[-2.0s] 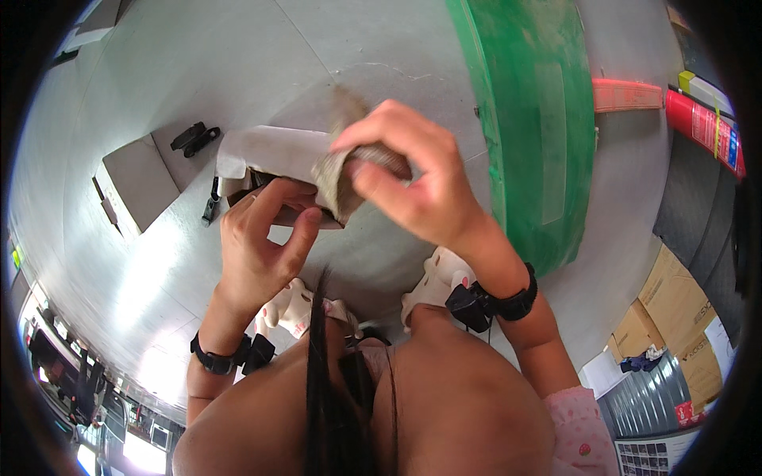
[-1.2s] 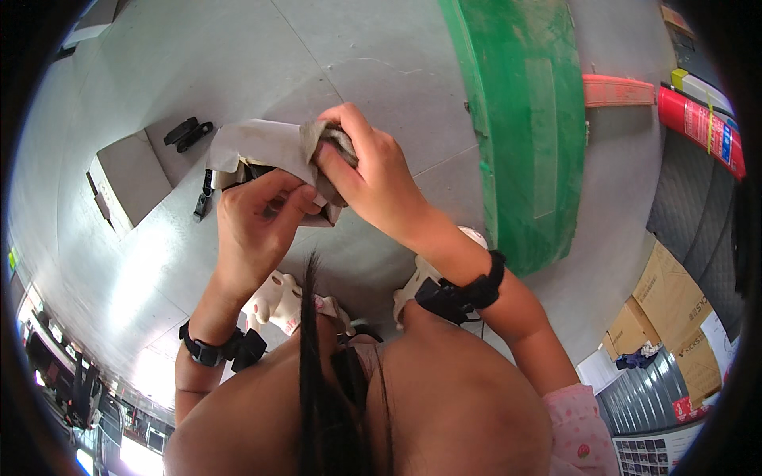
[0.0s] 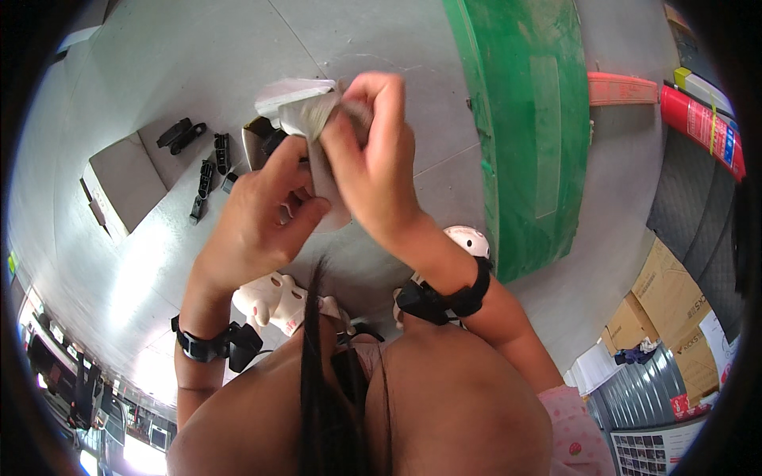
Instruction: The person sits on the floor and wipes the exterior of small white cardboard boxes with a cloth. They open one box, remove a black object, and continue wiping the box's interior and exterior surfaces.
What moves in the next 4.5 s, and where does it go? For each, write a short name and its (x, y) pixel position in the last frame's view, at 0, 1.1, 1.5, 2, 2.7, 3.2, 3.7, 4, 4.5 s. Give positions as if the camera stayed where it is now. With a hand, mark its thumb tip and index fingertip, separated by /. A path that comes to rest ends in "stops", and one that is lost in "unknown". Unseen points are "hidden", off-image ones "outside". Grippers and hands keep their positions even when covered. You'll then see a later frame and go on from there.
grey-beige cloth: (324, 115) (306, 91) (359, 110) (345, 100) (346, 108) (335, 135) (363, 154) (416, 105) (425, 151)
torn open white cardboard box: (298, 137) (296, 152) (308, 145) (301, 158) (282, 160) (280, 160) (284, 159) (359, 177) (350, 176)
left hand: (316, 200)/(313, 154) (322, 193)/(308, 161) (312, 196)/(295, 168) (299, 210)/(296, 183) (259, 214)/(260, 159) (262, 215)/(261, 164) (281, 218)/(280, 183) (321, 223)/(354, 185) (364, 209)/(373, 153)
right hand: (314, 125)/(344, 99) (293, 102)/(316, 54) (343, 113)/(352, 85) (348, 100)/(364, 81) (343, 102)/(355, 100) (332, 141)/(345, 142) (354, 156)/(367, 153) (430, 70)/(427, 73) (439, 146)/(437, 133)

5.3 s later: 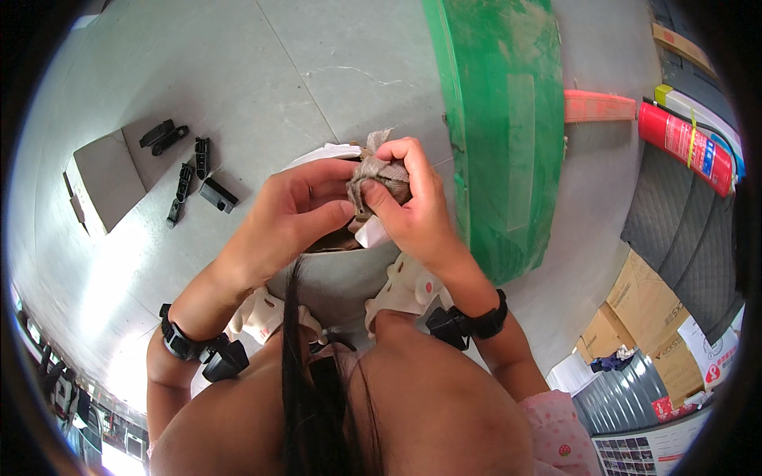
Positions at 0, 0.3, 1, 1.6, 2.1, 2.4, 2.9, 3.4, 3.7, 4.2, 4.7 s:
grey-beige cloth: (379, 176) (377, 169) (375, 168) (358, 178) (362, 169) (355, 162) (378, 176) (369, 161) (364, 176) (353, 161) (301, 167)
torn open white cardboard box: (333, 200) (329, 199) (333, 198) (331, 202) (330, 203) (323, 205) (329, 195) (320, 200) (304, 195) (270, 193) (253, 193)
left hand: (351, 208)/(363, 174) (356, 197)/(360, 172) (333, 188)/(354, 164) (331, 186)/(352, 162) (330, 185)/(345, 161) (327, 194)/(344, 162) (333, 194)/(342, 165) (308, 197)/(321, 166) (285, 196)/(300, 163) (234, 203)/(248, 163) (218, 209)/(234, 167)
right hand: (363, 184)/(380, 160) (373, 172)/(378, 156) (351, 177)/(371, 147) (343, 198)/(357, 132) (342, 173)/(356, 131) (328, 167)/(351, 137) (362, 167)/(367, 146) (359, 157)/(382, 147) (345, 167)/(365, 161) (341, 148)/(356, 143) (300, 171)/(302, 163)

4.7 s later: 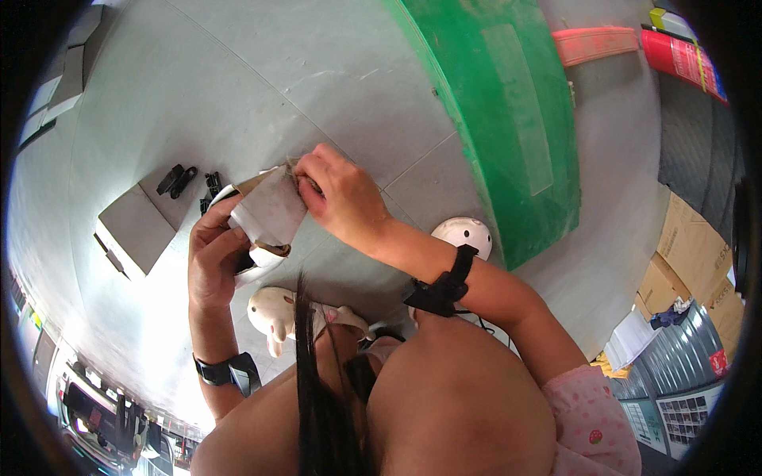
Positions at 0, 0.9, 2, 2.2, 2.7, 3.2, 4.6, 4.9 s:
grey-beige cloth: (305, 178) (352, 241) (352, 242) (345, 238) (348, 169) (378, 182) (372, 181) (361, 176)
torn open white cardboard box: (264, 214) (261, 215) (275, 210) (259, 217) (296, 207) (278, 210) (274, 211) (270, 212)
left hand: (236, 235)/(242, 194) (227, 234)/(201, 221) (218, 245)/(198, 223) (216, 245)/(202, 229) (282, 219)/(271, 193) (202, 212)/(182, 198) (201, 190)/(198, 161) (191, 194)/(177, 169)
right hand: (306, 182)/(304, 174) (335, 249)/(310, 204) (342, 231)/(320, 227) (326, 232)/(295, 208) (332, 175)/(317, 169) (361, 171)/(348, 166) (356, 169)/(341, 165) (344, 168)/(332, 165)

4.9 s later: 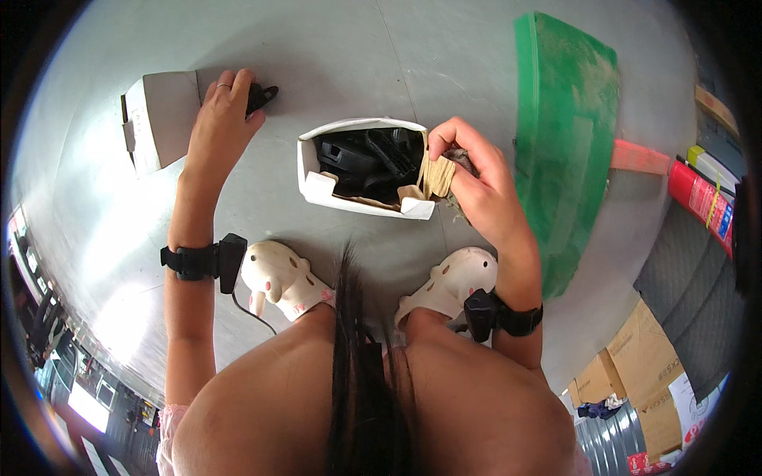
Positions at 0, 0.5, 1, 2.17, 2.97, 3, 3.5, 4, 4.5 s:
grey-beige cloth: (458, 178) (456, 170) (422, 122) (414, 138) (485, 182) (480, 176) (493, 139) (516, 134) (442, 95)
torn open white cardboard box: (367, 167) (388, 172) (362, 145) (212, 57) stops
white box labeled A01: hidden hidden hidden hidden outside outside outside (417, 119) (395, 125)
left hand: (250, 110)/(251, 77) (361, 202)/(390, 145) (312, 190)/(308, 114) outside/(121, 3) outside outside (262, 13)/outside (365, 154)/(373, 74) (394, 154)/(379, 87)
right hand: (445, 165)/(439, 157) (445, 165)/(437, 155) (409, 118)/(407, 102) (396, 132)/(408, 124) (490, 159)/(489, 153) (484, 153)/(483, 146) (504, 100)/(494, 103) (516, 145)/(547, 100) (423, 111)/(427, 87)

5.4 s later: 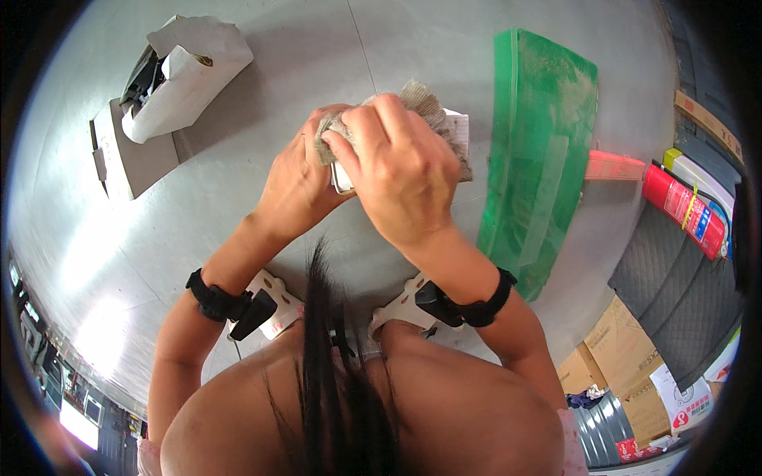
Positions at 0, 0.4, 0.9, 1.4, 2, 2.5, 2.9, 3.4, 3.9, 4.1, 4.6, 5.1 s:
grey-beige cloth: (399, 119) (423, 134) (397, 162) (385, 168) (479, 150) (419, 127) (399, 109) (396, 134) (441, 146) (440, 134) (400, 133) (374, 145)
white box labeled A01: (399, 151) (382, 149) (387, 147) (369, 147) (386, 148) (379, 147) (314, 162) (334, 155) (338, 149) (323, 124) (326, 130) (308, 127)
left hand: (360, 177)/(345, 113) (365, 173)/(351, 112) (364, 181)/(346, 112) (357, 175)/(343, 115) (353, 183)/(345, 100) (353, 172)/(372, 108) (307, 180)/(298, 117) (298, 184)/(296, 119) (295, 171)/(332, 149) (290, 153)/(336, 145) (283, 195)/(335, 139) (285, 148)/(253, 67)
right hand: (344, 134)/(358, 127) (394, 150)/(403, 136) (387, 178)/(392, 160) (376, 172)/(386, 148) (494, 149)/(495, 133) (427, 147)/(425, 112) (376, 159)/(370, 118) (395, 180)/(390, 160) (460, 162)/(454, 143) (458, 148)/(452, 123) (382, 133)/(382, 119) (360, 159)/(364, 133)

